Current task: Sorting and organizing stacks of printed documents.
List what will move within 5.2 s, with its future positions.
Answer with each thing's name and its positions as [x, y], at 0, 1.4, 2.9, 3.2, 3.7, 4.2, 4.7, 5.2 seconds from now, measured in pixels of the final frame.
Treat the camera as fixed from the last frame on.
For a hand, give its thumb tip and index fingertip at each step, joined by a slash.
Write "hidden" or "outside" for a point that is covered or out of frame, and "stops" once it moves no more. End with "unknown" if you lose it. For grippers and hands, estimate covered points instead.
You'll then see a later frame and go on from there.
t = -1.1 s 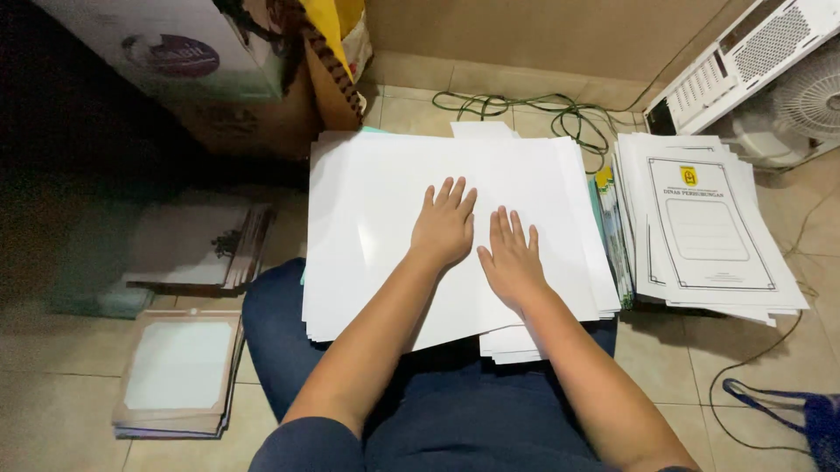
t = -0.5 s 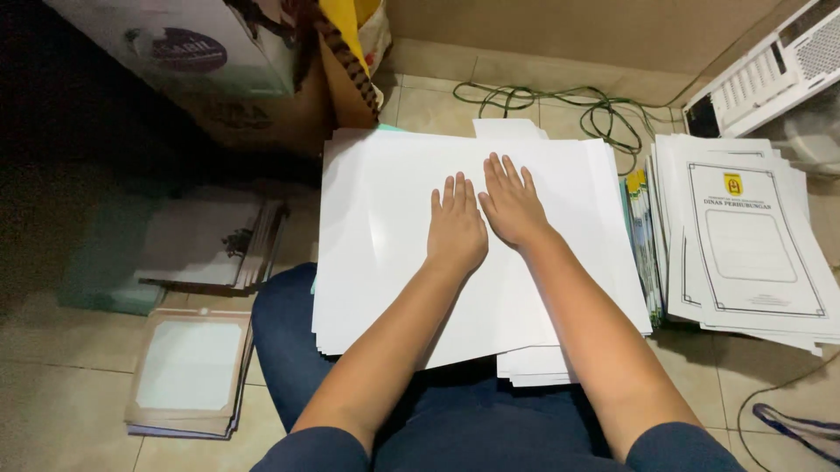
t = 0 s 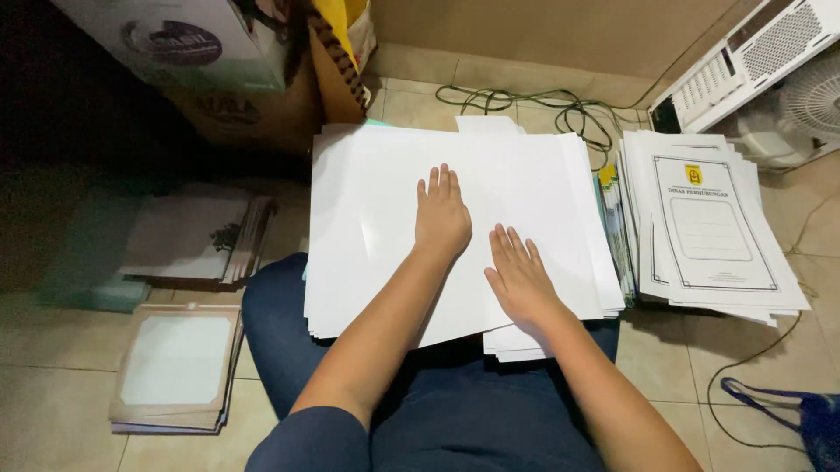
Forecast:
left hand: [458, 205]/[450, 172] [456, 202]/[449, 171] [480, 159]/[466, 131] [468, 201]/[466, 170] [458, 198]/[450, 167] [455, 201]/[451, 169] [455, 199]/[450, 168] [453, 189]/[444, 165]
right hand: [490, 270]/[495, 233] [459, 159]/[474, 131] [500, 292]/[508, 253] [484, 252]/[501, 216] [476, 231]/[487, 196] [465, 177]/[476, 147] [480, 231]/[493, 197] [468, 182]/[482, 150]

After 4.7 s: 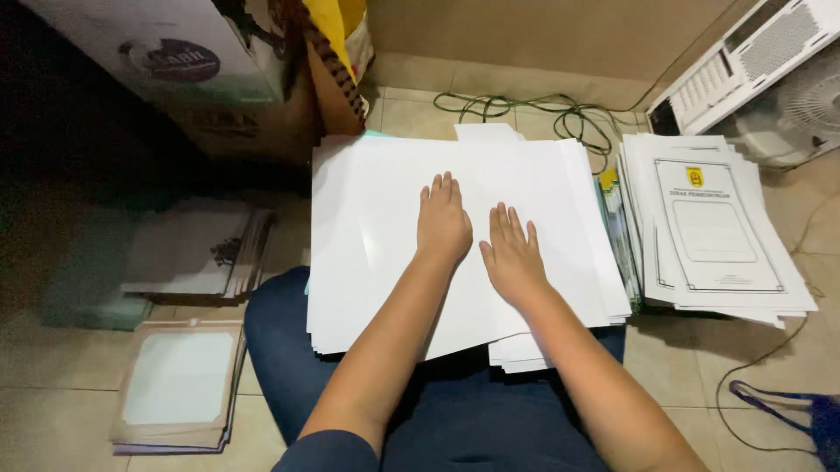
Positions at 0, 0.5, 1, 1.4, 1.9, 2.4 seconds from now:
left hand: [458, 209]/[452, 178] [456, 199]/[446, 176] [465, 209]/[466, 175] [481, 169]/[471, 141] [480, 233]/[471, 199] [457, 179]/[450, 149]
right hand: [484, 241]/[496, 207] [470, 192]/[483, 160] [496, 266]/[509, 230] [498, 260]/[506, 227] [498, 270]/[507, 236] [473, 197]/[479, 166]

